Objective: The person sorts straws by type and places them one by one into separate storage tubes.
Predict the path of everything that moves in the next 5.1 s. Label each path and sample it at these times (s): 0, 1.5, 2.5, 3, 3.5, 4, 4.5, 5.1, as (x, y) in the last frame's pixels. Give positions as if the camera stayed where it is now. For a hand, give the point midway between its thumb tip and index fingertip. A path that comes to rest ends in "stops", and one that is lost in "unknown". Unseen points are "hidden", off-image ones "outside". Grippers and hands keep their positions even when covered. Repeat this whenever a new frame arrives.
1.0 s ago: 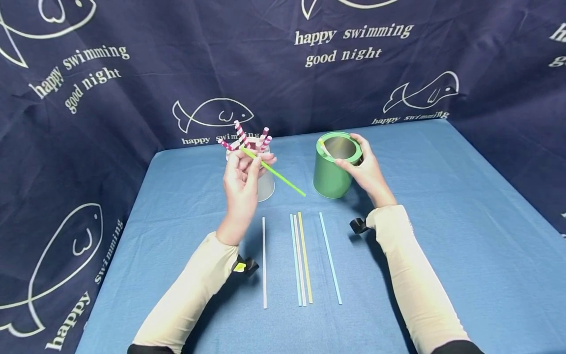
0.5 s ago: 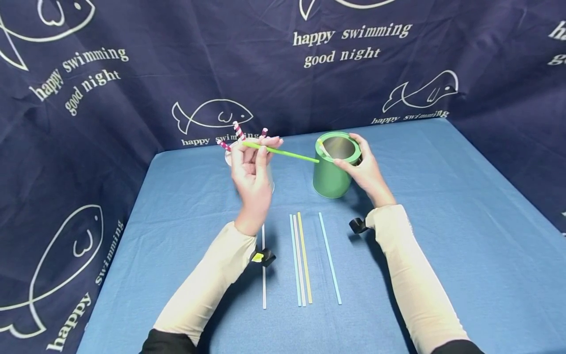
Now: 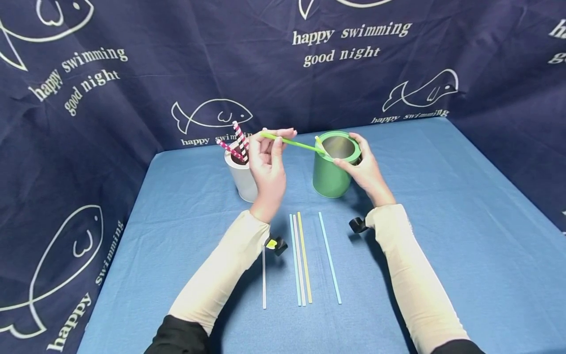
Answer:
green plastic straw: (294, 144) (323, 150) stops
left hand: (284, 134) (314, 139) (278, 164) (270, 181) (269, 195) (269, 210) (267, 224) (271, 236)

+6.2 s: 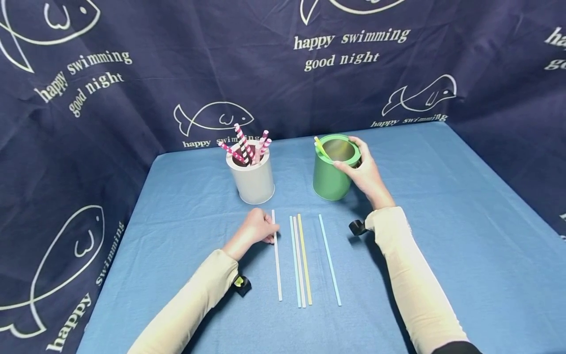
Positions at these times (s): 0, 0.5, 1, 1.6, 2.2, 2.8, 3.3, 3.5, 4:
pale pink plastic straw: (277, 255) (277, 221) (280, 182) (304, 142) (320, 145) (327, 153) (329, 155) (329, 155) (333, 156)
left hand: (280, 230) (273, 199) (277, 164) (303, 134) (320, 133) (327, 143) (330, 149) (331, 149) (324, 153)

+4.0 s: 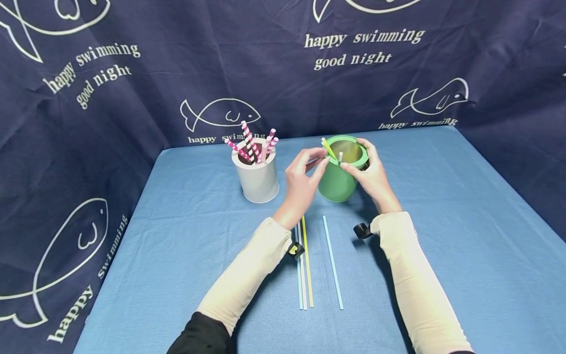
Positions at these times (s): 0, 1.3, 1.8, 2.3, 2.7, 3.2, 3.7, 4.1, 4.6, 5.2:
light blue plastic straw: (298, 265) (298, 265) (298, 265) (298, 265) (299, 263) (299, 264) (294, 259) (287, 248) (282, 233) (281, 192)
left hand: (333, 155) (301, 195) (300, 211) (304, 235) (305, 239) (305, 238) (300, 231) (294, 220) (288, 205) (284, 180)

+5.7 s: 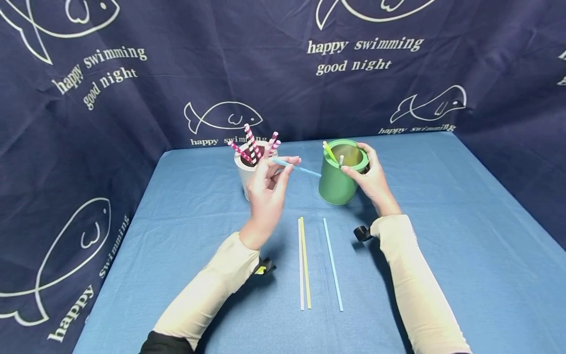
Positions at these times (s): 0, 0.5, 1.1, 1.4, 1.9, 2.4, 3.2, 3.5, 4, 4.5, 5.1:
light blue plastic straw: (296, 168) (315, 156) (325, 153) (328, 154) stops
left hand: (296, 163) (314, 153) (328, 148) (332, 147) (336, 152) (336, 154) (305, 175) (301, 186) (301, 201) (305, 215) (309, 230)

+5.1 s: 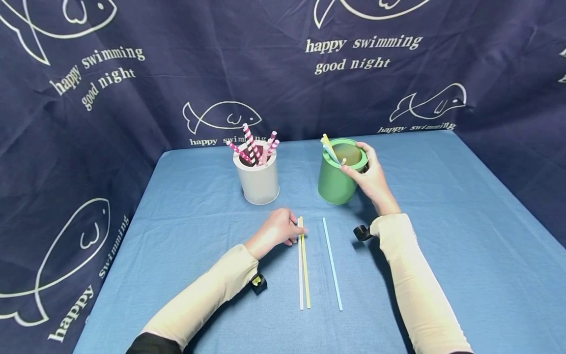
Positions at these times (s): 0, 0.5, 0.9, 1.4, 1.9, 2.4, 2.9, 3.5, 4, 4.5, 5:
pale pink plastic straw: (300, 264) (306, 263) (305, 263) (302, 248) (312, 238) (313, 220) (309, 167) (319, 157) (327, 158) (333, 158) (348, 161)
left hand: (308, 230) (312, 235) (313, 234) (309, 220) (315, 213) (319, 200) (306, 161) (319, 151) (330, 151) (337, 151) (337, 152)

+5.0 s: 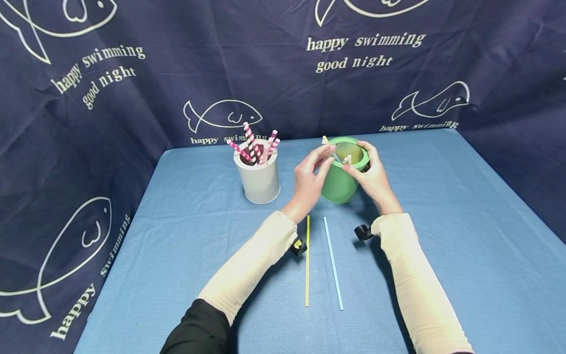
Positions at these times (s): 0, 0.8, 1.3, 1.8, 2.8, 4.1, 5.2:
yellow plastic straw: (308, 261) (308, 261) (308, 261) (308, 261) (307, 260) (307, 247) (306, 234)
left hand: (339, 151) (320, 179) (313, 192) (311, 204) (316, 233) (311, 219) (310, 204)

